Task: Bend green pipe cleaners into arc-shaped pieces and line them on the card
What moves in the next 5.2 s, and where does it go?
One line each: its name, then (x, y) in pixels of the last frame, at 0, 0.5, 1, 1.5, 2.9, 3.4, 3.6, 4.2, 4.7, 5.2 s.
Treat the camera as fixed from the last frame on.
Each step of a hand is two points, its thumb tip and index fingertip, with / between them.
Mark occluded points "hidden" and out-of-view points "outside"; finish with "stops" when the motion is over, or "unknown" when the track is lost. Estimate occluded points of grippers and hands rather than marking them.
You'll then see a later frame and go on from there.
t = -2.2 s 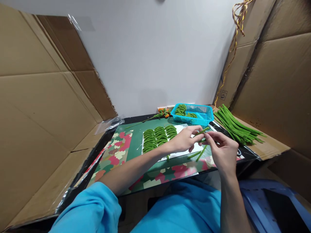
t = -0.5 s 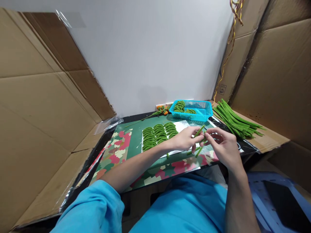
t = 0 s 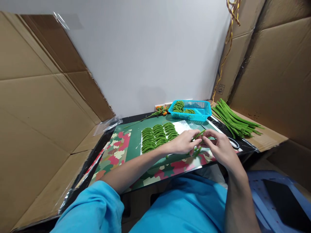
left hand: (205, 140)/(200, 143) (207, 143)/(199, 144) (211, 138)/(204, 140) (211, 133)/(202, 135) (207, 135)/(207, 136) (207, 134)/(201, 137) (209, 136)/(200, 138) (202, 139)/(193, 140) (200, 138)/(190, 139) (202, 134)/(196, 136)
right hand: (201, 136)/(202, 140) (203, 134)/(201, 132) (207, 135)/(206, 135) (205, 130)/(205, 137) (206, 130)/(204, 144) (205, 136)/(205, 134) (206, 136)/(203, 136) (205, 140)/(195, 140) (201, 139)/(192, 138) (202, 139)/(199, 128)

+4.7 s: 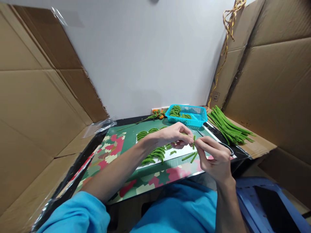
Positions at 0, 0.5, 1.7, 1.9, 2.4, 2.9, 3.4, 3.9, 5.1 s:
small bunch of green pipe cleaner pieces: (194, 140) (198, 139) (200, 142) (203, 145) (200, 142) (199, 138) (196, 136) (196, 138) (194, 140)
left hand: (199, 144)/(189, 145) (201, 141)/(194, 142) (202, 141)/(196, 144) (205, 143)/(200, 146) (204, 141)/(195, 144) (197, 140)/(196, 144) (204, 130)/(199, 141) (209, 140)/(200, 144) (203, 142)/(199, 146)
right hand: (199, 145)/(190, 144) (200, 145)/(197, 134) (202, 141)/(197, 142) (206, 143)/(200, 145) (202, 140)/(199, 147) (200, 133)/(203, 146) (205, 133)/(201, 139) (205, 138)/(202, 144) (204, 137)/(201, 146)

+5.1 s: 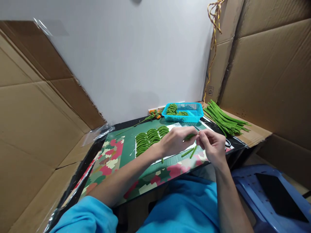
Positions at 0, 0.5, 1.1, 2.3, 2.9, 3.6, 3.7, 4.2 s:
small bunch of green pipe cleaner pieces: (190, 137) (195, 135) (196, 137) (194, 138) (193, 141) (190, 145) (190, 146) (190, 138)
left hand: (198, 137)/(195, 142) (201, 130)/(196, 136) (204, 137)/(197, 142) (202, 136)/(196, 143) (202, 137)/(197, 143) (206, 139)/(199, 142) (206, 139)/(199, 143) (203, 140)/(194, 144)
right hand: (199, 132)/(197, 141) (201, 131)/(198, 134) (199, 134)/(196, 139) (199, 132)/(198, 142) (200, 128)/(205, 142) (202, 133)/(202, 142) stops

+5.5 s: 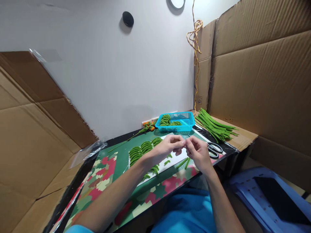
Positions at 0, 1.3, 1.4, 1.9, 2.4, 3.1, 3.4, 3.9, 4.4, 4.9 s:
small bunch of green pipe cleaner pieces: (184, 144) (189, 141) (190, 141) (188, 141) (190, 142) (189, 142) (190, 143) (186, 144) (190, 142) (188, 142)
left hand: (188, 142)/(183, 148) (189, 140)/(187, 149) (190, 141)/(188, 150) (194, 146)/(192, 153) (195, 149)/(190, 159) (194, 146)/(187, 154) (194, 147)/(186, 155) (191, 149)/(185, 156) (190, 146)/(185, 152) (193, 146)/(186, 153)
right hand: (186, 140)/(187, 149) (193, 138)/(194, 145) (194, 138)/(195, 145) (193, 137)/(192, 141) (189, 139)/(189, 143) (192, 137)/(190, 134) (193, 137)/(194, 134) (186, 140)/(189, 137) (185, 140)/(188, 137) (191, 138)/(191, 136)

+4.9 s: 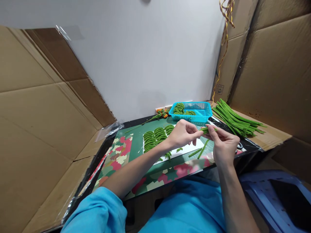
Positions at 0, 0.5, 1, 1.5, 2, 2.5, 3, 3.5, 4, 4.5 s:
small bunch of green pipe cleaner pieces: (205, 130) (201, 132) (198, 130) (192, 134) (184, 142) (182, 144) (182, 146) (181, 148) (182, 147) (183, 144)
left hand: (211, 135)/(201, 141) (205, 135)/(197, 144) (196, 132)/(195, 135) (191, 138)/(189, 139) (183, 144)/(181, 143) (180, 147)/(178, 145) (179, 150)/(178, 147) (181, 155)/(177, 151) (180, 152)/(175, 150) (185, 147)/(176, 148)
right hand: (209, 126)/(207, 125) (203, 130)/(206, 127) (200, 131)/(199, 126) (193, 136)/(192, 132) (186, 143)/(185, 145) (185, 145)/(183, 147) (186, 147)/(183, 149) (184, 149)/(182, 151) (185, 149)/(182, 152) (189, 145)/(186, 147)

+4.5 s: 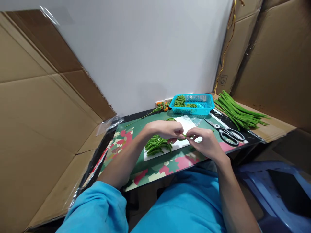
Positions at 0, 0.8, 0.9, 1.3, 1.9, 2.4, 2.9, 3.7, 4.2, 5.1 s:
left hand: (186, 140)/(176, 141) (181, 140)/(175, 140) (180, 140)/(174, 140) (178, 142)/(173, 143) (180, 143)/(174, 143) (181, 143)/(176, 142) (179, 142)/(175, 142) (173, 131)/(167, 132) (170, 136)/(162, 137) (171, 129)/(159, 133)
right hand: (189, 137)/(187, 139) (189, 137)/(187, 138) (191, 136)/(189, 136) (210, 126)/(209, 127) (212, 126)/(210, 125) (201, 138)/(199, 138) (196, 145)/(193, 146) (206, 137)/(201, 138) (178, 148)/(178, 148) (174, 146)/(179, 149)

